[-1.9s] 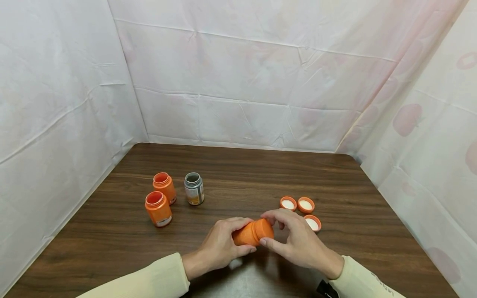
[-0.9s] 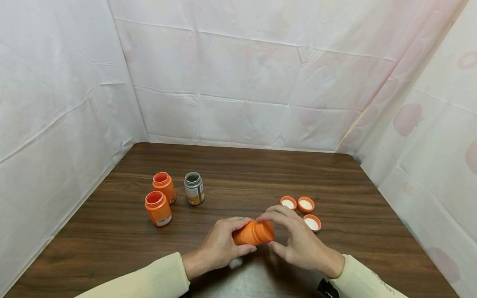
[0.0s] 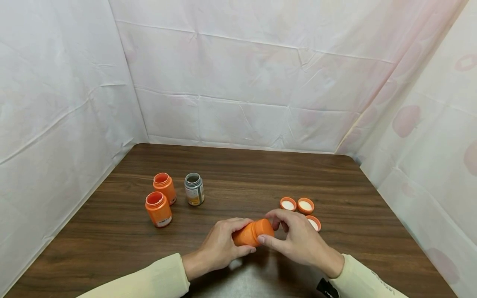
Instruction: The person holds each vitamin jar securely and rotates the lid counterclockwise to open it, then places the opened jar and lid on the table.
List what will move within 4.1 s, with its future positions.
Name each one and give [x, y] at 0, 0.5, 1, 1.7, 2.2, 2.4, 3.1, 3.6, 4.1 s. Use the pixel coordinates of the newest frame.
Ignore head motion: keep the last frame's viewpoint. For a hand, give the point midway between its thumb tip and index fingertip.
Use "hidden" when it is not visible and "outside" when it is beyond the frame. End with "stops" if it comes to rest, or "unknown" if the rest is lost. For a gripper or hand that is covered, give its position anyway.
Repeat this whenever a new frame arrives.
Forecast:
orange vitamin jar: [246, 235] [246, 235] [247, 234] [248, 232] [248, 230] [248, 230] [244, 227] [240, 225] [235, 222]
orange jar lid: [264, 230] [265, 230] [269, 227] [274, 227] [277, 226] [278, 226] [282, 226] [289, 224] [290, 221]
left hand: [255, 239] [255, 239] [254, 238] [252, 235] [252, 233] [252, 233] [248, 231] [244, 229] [239, 226]
right hand: [261, 232] [261, 234] [266, 233] [271, 232] [276, 232] [277, 232] [281, 231] [289, 229] [291, 225]

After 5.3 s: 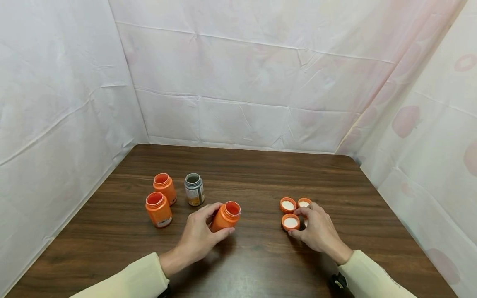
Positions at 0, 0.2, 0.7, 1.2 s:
orange vitamin jar: [226, 217] [224, 216] [214, 212] [198, 207]
left hand: [229, 221] [226, 221] [214, 215] [198, 207]

